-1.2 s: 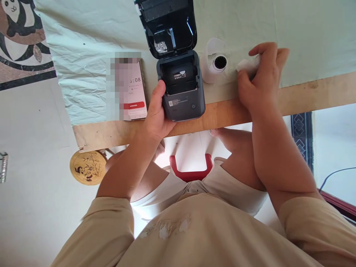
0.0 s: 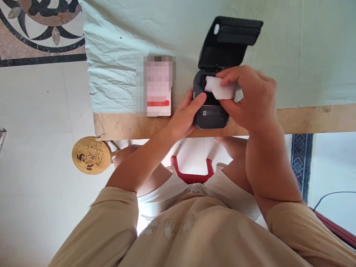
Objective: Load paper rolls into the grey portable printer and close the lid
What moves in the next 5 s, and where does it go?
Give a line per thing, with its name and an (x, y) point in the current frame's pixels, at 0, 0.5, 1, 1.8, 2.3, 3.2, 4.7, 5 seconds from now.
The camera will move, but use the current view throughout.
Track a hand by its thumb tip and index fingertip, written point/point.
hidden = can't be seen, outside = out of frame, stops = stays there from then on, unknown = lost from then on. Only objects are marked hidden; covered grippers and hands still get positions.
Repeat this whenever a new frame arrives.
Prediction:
grey portable printer: (214, 93) (217, 86) (223, 92) (218, 105) (215, 104) (214, 98) (222, 92) (222, 92)
white paper roll with narrow core: (221, 88) (214, 100) (218, 104) (210, 130) (208, 127) (209, 116) hidden (275, 73)
left hand: (205, 90)/(209, 88) (210, 97)/(208, 91) (215, 111)/(210, 96) (209, 106)/(214, 95) (200, 99)/(205, 98) (193, 84)/(215, 89) (204, 91)/(215, 96) (205, 91)/(215, 96)
right hand: (225, 95)/(220, 88) (216, 113)/(215, 118) (271, 77)/(311, 15) (239, 112)/(231, 77) (222, 112)/(229, 73) (221, 110)/(233, 70) unknown

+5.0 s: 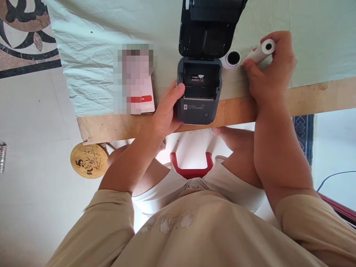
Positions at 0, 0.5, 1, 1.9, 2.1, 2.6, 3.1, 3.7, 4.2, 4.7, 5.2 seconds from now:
grey portable printer: (200, 80) (196, 79) (197, 78) (196, 78) (195, 77) (196, 76) (203, 78) (202, 78) (197, 71) (198, 80) (194, 87)
white paper roll with narrow core: (260, 53) (267, 44) stops
white paper roll with wide black core: (231, 60) (225, 60) (236, 49) (232, 55) (232, 65) (255, 45) (206, 77) (207, 74) (197, 84) (199, 89) (195, 109)
left hand: (182, 81)/(194, 86) (174, 78)/(194, 81) (175, 79)/(193, 81) (174, 81)/(191, 81) (173, 79)/(189, 79) (176, 79)/(188, 83) (191, 82)/(194, 81) (192, 81)/(194, 78) (192, 84)/(190, 78) (196, 95)/(190, 79) (182, 85)/(187, 77)
right hand: (249, 65)/(259, 43) (217, 79)/(222, 48) (233, 67)/(239, 41) (233, 58)/(237, 47) (232, 59)/(229, 57) (240, 58)/(255, 20) (211, 84)/(214, 85) (215, 84)/(216, 87) (201, 102)/(207, 104) (251, 43)/(233, 21) (205, 85)/(206, 49)

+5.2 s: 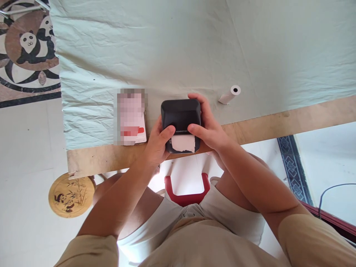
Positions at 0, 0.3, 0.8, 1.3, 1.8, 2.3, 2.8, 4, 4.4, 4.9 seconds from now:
grey portable printer: (181, 124) (182, 123) (185, 123) (184, 122) (186, 112) (185, 111) (181, 109) (182, 109) stops
white paper roll with narrow core: (230, 94) (230, 94) (230, 94) (230, 94) (230, 94) (230, 94) (230, 94) hidden (233, 90) (217, 100)
white paper roll with wide black core: (183, 143) (184, 141) (186, 141) (185, 135) (189, 122) (191, 120) (213, 101) (206, 105) stops
left hand: (170, 123)/(176, 114) (173, 123)/(177, 112) (159, 113)/(178, 114) (160, 110)/(181, 111) (175, 118)/(180, 113) (174, 118)/(181, 115) (162, 114)/(176, 115) (165, 115)/(176, 115) (168, 116)/(181, 114) (171, 116)/(180, 115)
right hand: (189, 125)/(189, 96) (188, 125)/(190, 95) (190, 131)/(190, 94) (190, 120)/(197, 85) (192, 109)/(189, 108) (198, 122)/(196, 101) (200, 103)/(206, 102) unknown

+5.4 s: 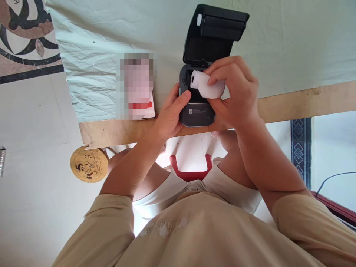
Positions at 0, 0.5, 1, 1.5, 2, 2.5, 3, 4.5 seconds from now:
white paper roll with narrow core: (207, 84) (197, 94) (202, 101) (203, 100) (203, 114) (199, 118) stops
left hand: (190, 90)/(193, 84) (189, 92)/(190, 87) (200, 109)/(194, 87) (201, 114)/(193, 79) (202, 115)/(179, 64) (193, 92)/(195, 81) (192, 92)/(196, 83) (179, 81)/(198, 86)
right hand: (213, 89)/(207, 88) (197, 107)/(194, 110) (230, 79)/(243, 29) (227, 87)/(225, 56) (219, 95)/(206, 78) (212, 100)/(206, 87) (212, 101)/(208, 92) (212, 105)/(211, 76)

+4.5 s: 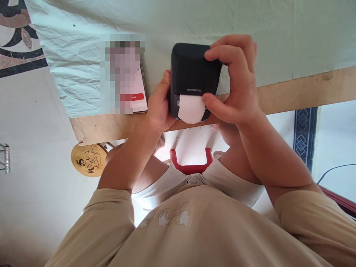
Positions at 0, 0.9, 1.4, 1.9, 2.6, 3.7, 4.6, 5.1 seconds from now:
grey portable printer: (194, 82) (191, 73) (192, 69) (193, 70) (189, 68) (193, 73) (193, 72) (194, 79)
white paper roll with narrow core: (191, 108) (193, 83) (212, 62) (232, 54) (256, 45) stops
white paper roll with wide black core: (221, 53) (221, 53) (221, 53) (221, 53) (221, 61) (200, 69) (194, 88) (196, 103)
left hand: (169, 68)/(191, 73) (178, 76)/(185, 75) (175, 76)/(186, 78) (174, 74)/(190, 72) (167, 75)/(183, 75) (177, 76)/(190, 73) (192, 98)/(185, 68) (193, 99)/(182, 60)
right hand: (207, 95)/(204, 60) (202, 77)/(197, 69) (225, 75)/(222, 37) unknown

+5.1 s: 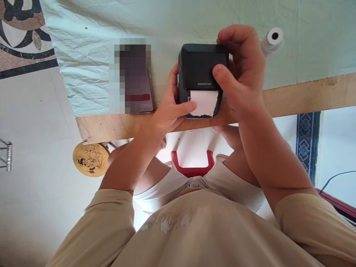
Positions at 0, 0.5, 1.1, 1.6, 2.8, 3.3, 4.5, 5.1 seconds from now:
white paper roll with wide black core: (204, 103) (198, 113) (200, 111) (201, 111) (197, 108) (197, 104) (203, 74) (209, 66)
left hand: (200, 100)/(191, 62) (193, 87)/(195, 77) (195, 86)/(197, 80) (197, 87)/(196, 78) (190, 80)/(194, 78) (171, 71)/(196, 71) (180, 71)/(201, 69) (181, 71)/(201, 71)
right hand: (217, 72)/(217, 42) (211, 96)/(216, 49) (211, 96)/(216, 48) unknown

